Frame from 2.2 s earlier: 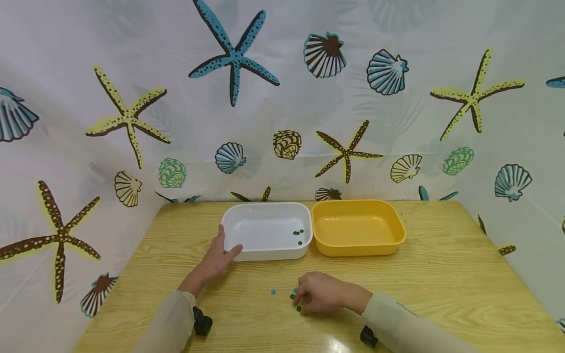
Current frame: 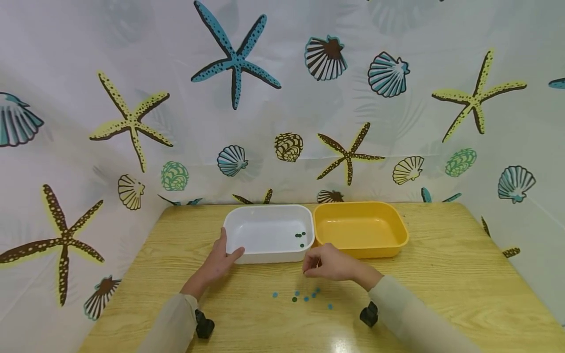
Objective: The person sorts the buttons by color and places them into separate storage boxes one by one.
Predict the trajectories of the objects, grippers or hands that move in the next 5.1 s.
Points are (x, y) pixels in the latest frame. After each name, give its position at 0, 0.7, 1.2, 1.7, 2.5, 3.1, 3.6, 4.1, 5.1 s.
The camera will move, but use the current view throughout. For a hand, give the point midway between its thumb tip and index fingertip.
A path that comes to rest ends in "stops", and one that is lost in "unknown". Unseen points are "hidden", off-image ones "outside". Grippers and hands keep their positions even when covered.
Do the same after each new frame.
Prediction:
dark green button: (305, 274) (301, 236) (293, 231) (289, 229) (286, 243) stops
right hand: (288, 263) (286, 231) (278, 226) (274, 224) (273, 221) (283, 238) (283, 265) (280, 282) (277, 287)

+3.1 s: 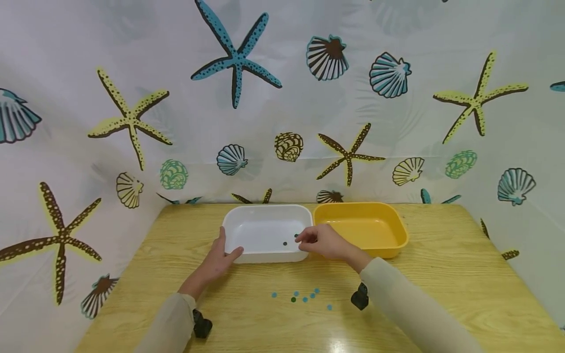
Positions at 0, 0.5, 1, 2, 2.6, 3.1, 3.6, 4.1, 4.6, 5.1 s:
dark green button: (293, 300) (293, 300) (293, 300) (293, 300) (293, 300) (293, 287) (302, 266) (306, 243) (303, 233) (298, 227)
right hand: (282, 238) (282, 265) (279, 282) (276, 288) (277, 287) (279, 275) (286, 257) (291, 237) (288, 228) (282, 222)

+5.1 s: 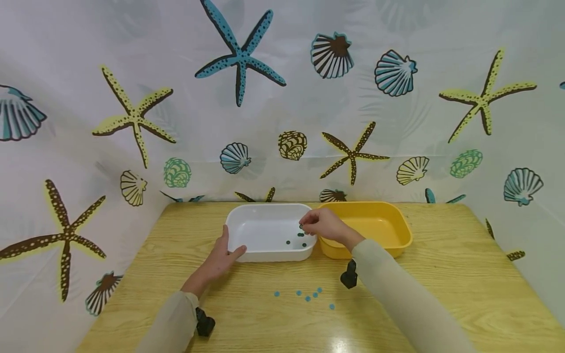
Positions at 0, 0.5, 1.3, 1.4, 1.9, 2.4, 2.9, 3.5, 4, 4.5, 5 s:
dark green button: (301, 227) (296, 223) (291, 235) stops
left hand: (225, 228) (224, 229) (225, 229) (224, 229) (225, 228) (226, 227) (222, 221) (252, 230) (271, 267) (268, 281) (267, 282)
right hand: (285, 221) (281, 219) (278, 216) (278, 216) (287, 215) (304, 217) (330, 218) (362, 220) (374, 221) stops

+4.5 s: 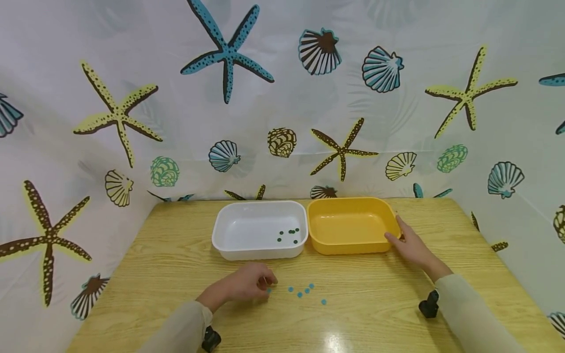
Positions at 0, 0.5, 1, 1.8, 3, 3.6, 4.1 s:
light blue button: (269, 290) (269, 290) (269, 293) (269, 293) (299, 241) (308, 232) (313, 228)
left hand: (259, 279) (259, 280) (258, 281) (256, 281) (282, 238) (292, 227) (296, 223)

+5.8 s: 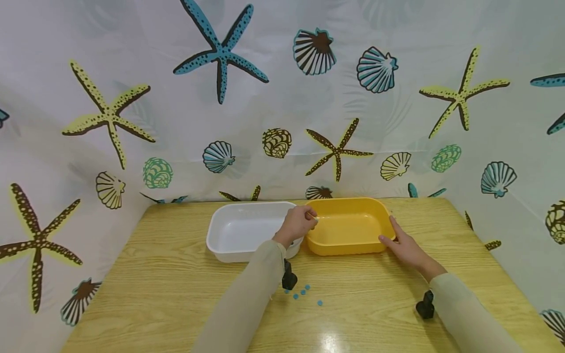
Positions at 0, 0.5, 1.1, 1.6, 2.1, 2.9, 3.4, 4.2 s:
light blue button: (317, 220) (315, 232) stops
light blue button: (287, 291) (287, 291) (287, 291) (287, 291) (287, 289) (288, 291) (288, 286) (313, 255)
left hand: (299, 215) (294, 221) (284, 254) (275, 275) (273, 280) (273, 280) (274, 276) (296, 249)

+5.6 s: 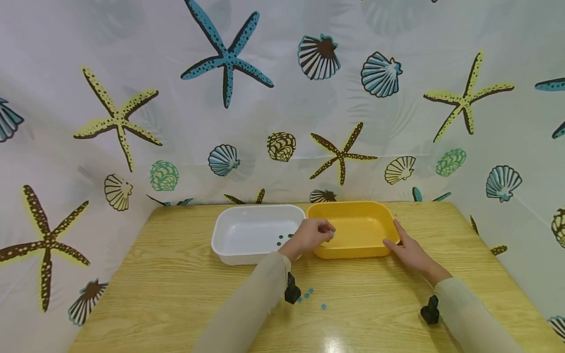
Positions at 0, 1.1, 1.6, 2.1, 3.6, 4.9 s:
left hand: (315, 227) (314, 222) (313, 221) (311, 224) (282, 287) (282, 286)

